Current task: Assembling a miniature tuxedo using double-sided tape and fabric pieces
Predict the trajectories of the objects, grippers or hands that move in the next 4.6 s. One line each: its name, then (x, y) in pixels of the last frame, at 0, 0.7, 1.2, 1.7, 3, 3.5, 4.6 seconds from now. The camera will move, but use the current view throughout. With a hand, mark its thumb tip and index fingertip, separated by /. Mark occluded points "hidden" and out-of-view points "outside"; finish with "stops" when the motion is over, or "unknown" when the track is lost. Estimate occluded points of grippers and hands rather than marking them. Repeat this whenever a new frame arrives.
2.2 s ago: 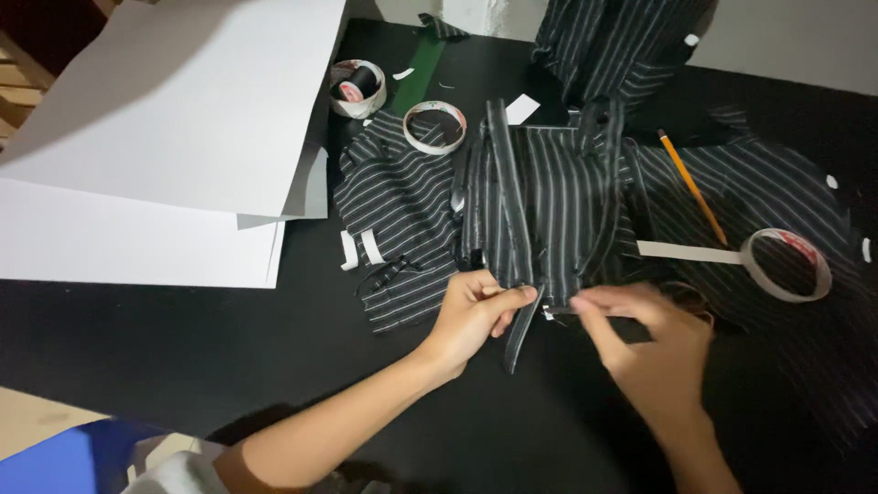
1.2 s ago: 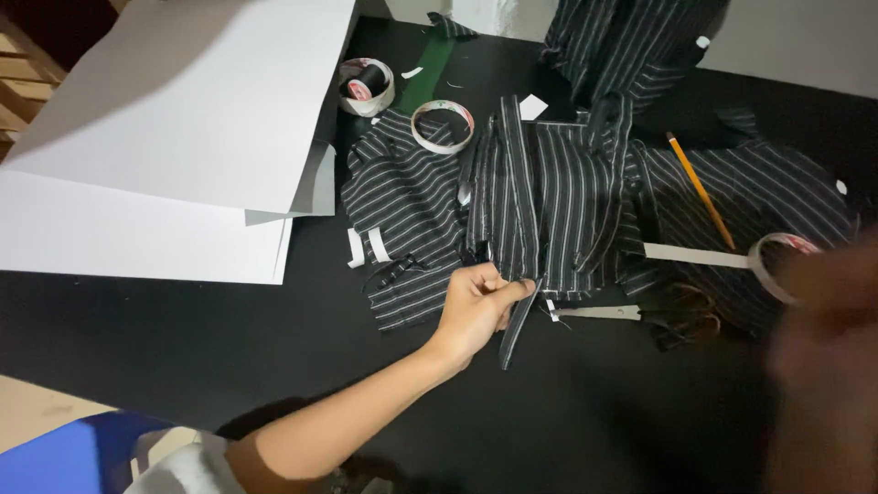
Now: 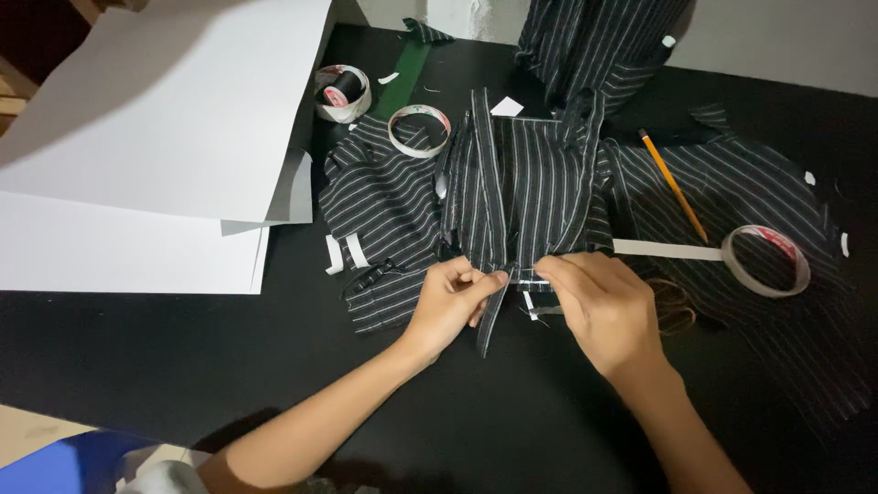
sewing needle with black thread: (525, 269) (498, 275) (503, 274) (508, 273) (506, 275) hidden hidden
left hand: (503, 276)/(487, 297) (495, 282)/(488, 298) (488, 285)/(486, 297) (501, 281)/(495, 300) (502, 264)/(488, 290) (491, 256)/(460, 288) (503, 269)/(480, 299)
right hand: (550, 265)/(536, 260) (523, 279)/(509, 271) (512, 274)/(505, 276) (513, 269)/(515, 269) (514, 277)/(511, 272) (780, 213)/(761, 236) (610, 286)/(588, 276)

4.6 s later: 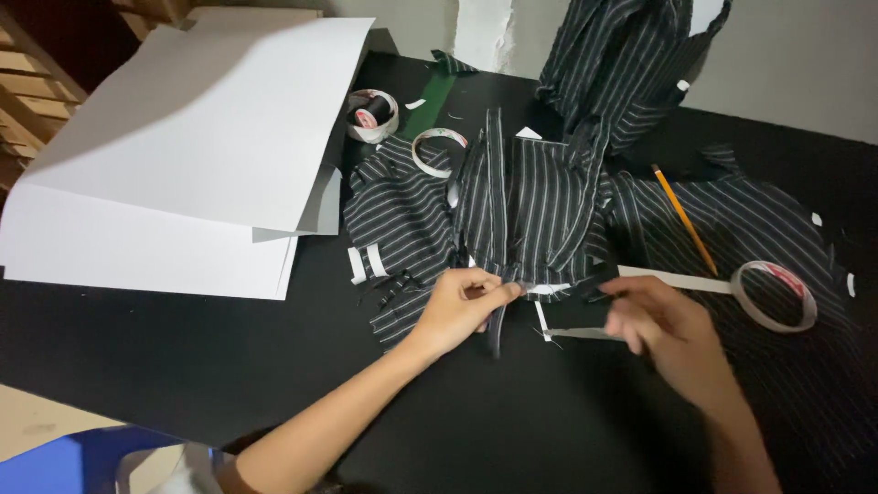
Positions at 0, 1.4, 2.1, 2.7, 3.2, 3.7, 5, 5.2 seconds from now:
left hand: (519, 286)/(495, 313) (530, 310)/(538, 298) (530, 310)/(530, 287) (531, 289)/(535, 284) (522, 282)/(524, 282) (521, 286)/(518, 285) (521, 275)/(519, 279) (522, 276)/(519, 280)
right hand: (621, 309)/(601, 298) (567, 331)/(548, 319) (563, 286)/(554, 280) (530, 272)/(534, 261) (535, 275)/(533, 271) (534, 284)/(526, 271) (542, 280)/(530, 273) (547, 282)/(537, 276)

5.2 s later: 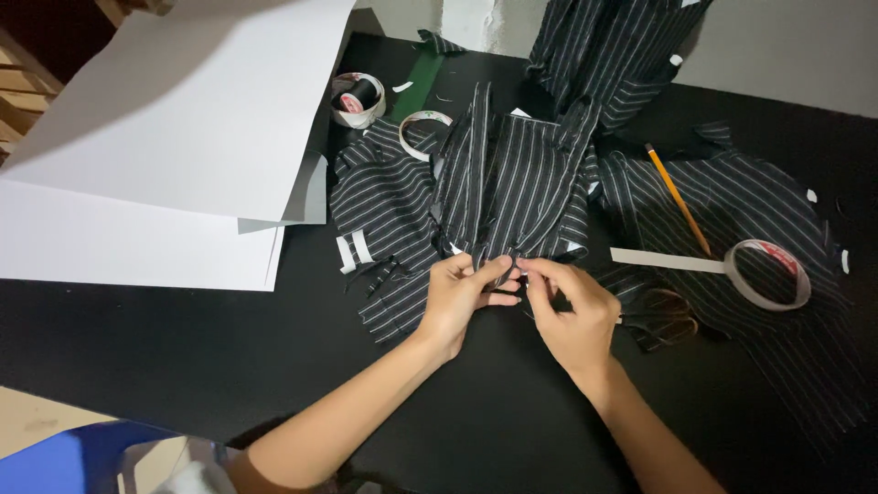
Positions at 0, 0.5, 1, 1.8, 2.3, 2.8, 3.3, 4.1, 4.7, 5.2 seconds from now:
left hand: (509, 261)/(507, 265) (511, 259)/(509, 266) (514, 257)/(513, 266) (511, 259)/(508, 270) (511, 257)/(510, 266) (511, 257)/(511, 268) (510, 260)/(505, 271) (508, 268)/(504, 274) (510, 262)/(506, 277) (504, 264)/(491, 283)
right hand: (534, 266)/(523, 260) (545, 275)/(538, 253) (533, 278)/(537, 252) (523, 283)/(512, 263) (536, 276)/(533, 256) (528, 275)/(532, 250) (532, 277)/(520, 260) (528, 277)/(514, 271) (528, 278)/(515, 270) (550, 271)/(529, 263)

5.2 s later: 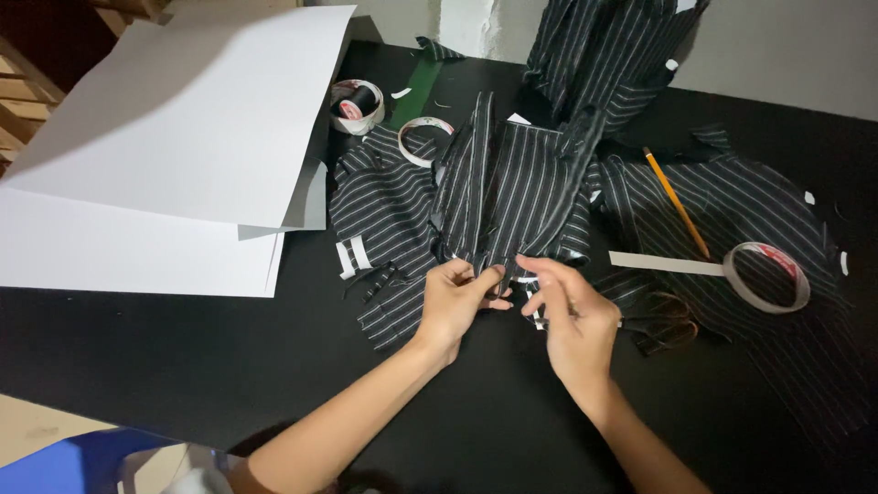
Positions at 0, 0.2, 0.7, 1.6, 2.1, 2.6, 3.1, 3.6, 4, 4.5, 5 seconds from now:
left hand: (503, 269)/(490, 288) (506, 269)/(492, 284) (498, 266)/(484, 277) (509, 276)/(501, 283) stops
right hand: (549, 275)/(528, 267) (567, 269)/(575, 249) (511, 289)/(506, 283) (532, 286)/(528, 276) (524, 292)/(520, 287) (534, 282)/(529, 284) (538, 278)/(535, 291) (550, 278)/(541, 282) (549, 278)/(542, 282) (548, 280)/(541, 286) (539, 288)/(537, 280)

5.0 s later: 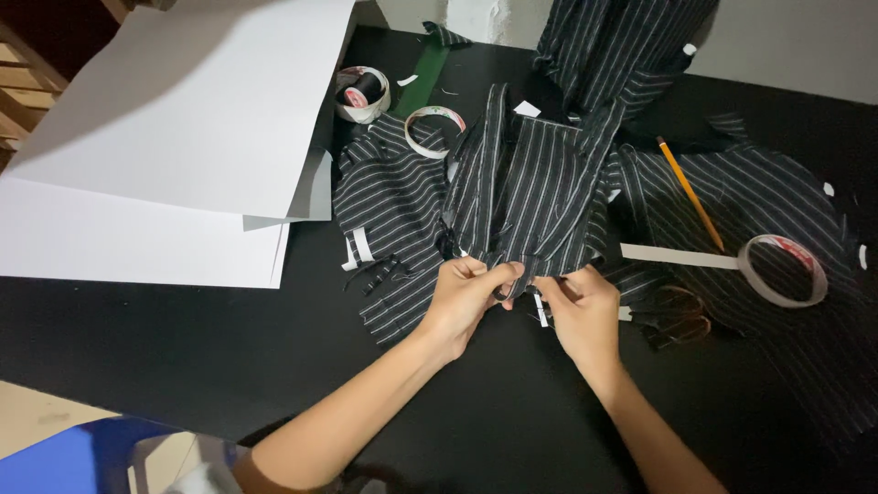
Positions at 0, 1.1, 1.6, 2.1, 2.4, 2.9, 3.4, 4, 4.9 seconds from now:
left hand: (522, 273)/(511, 283) (517, 282)/(505, 296) (524, 288)/(515, 307) (525, 273)/(485, 291) (528, 276)/(492, 283) (521, 277)/(508, 287) (521, 276)/(506, 283) (510, 278)/(496, 284) (511, 273)/(496, 278)
right hand: (548, 281)/(547, 272) (534, 272)/(531, 272) (826, 220)/(815, 240) (801, 239)/(788, 238) (803, 240)/(787, 238) (549, 283)/(549, 279) (547, 276)/(550, 278) (543, 278)/(539, 292) (532, 269)/(539, 272)

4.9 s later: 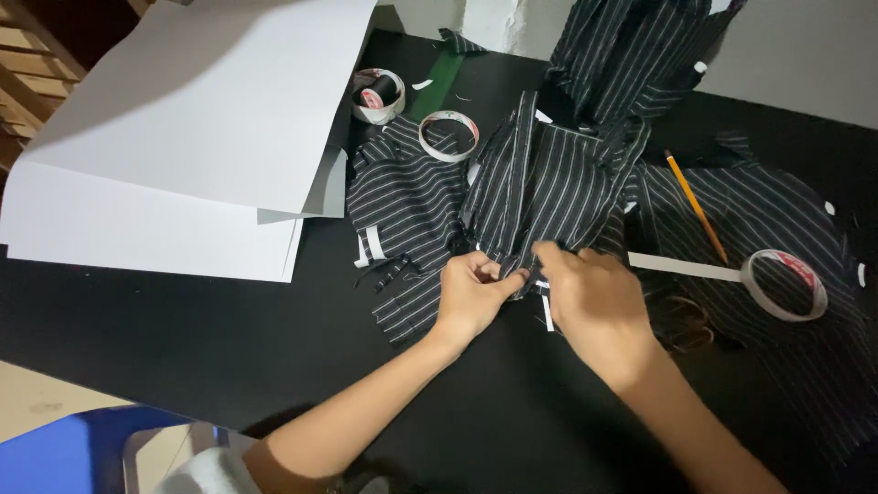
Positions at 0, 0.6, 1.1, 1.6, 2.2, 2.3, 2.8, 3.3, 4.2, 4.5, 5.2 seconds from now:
miniature pinstriped garment with straps: (549, 198) (548, 195) (550, 196) (549, 198) (551, 196) (551, 195) (546, 187) (545, 187) (546, 187) (545, 191) (535, 182)
left hand: (520, 273)/(504, 278) (522, 276)/(504, 285) (516, 275)/(506, 281) (523, 278)/(509, 283) (526, 278)/(514, 286) (528, 281)/(516, 287) (525, 264)/(518, 264) (523, 260)/(516, 262) (527, 263)/(519, 267) (538, 274)/(524, 279) (529, 252)/(509, 270)
right hand: (543, 269)/(549, 272) (548, 255)/(558, 270) (520, 280)/(547, 287) (548, 260)/(553, 266) (538, 259)/(548, 266) (536, 264)/(546, 270) (576, 258)/(567, 277) (580, 279)/(566, 270) (568, 276)/(566, 280) (543, 277)/(542, 303) (568, 297)/(562, 293)

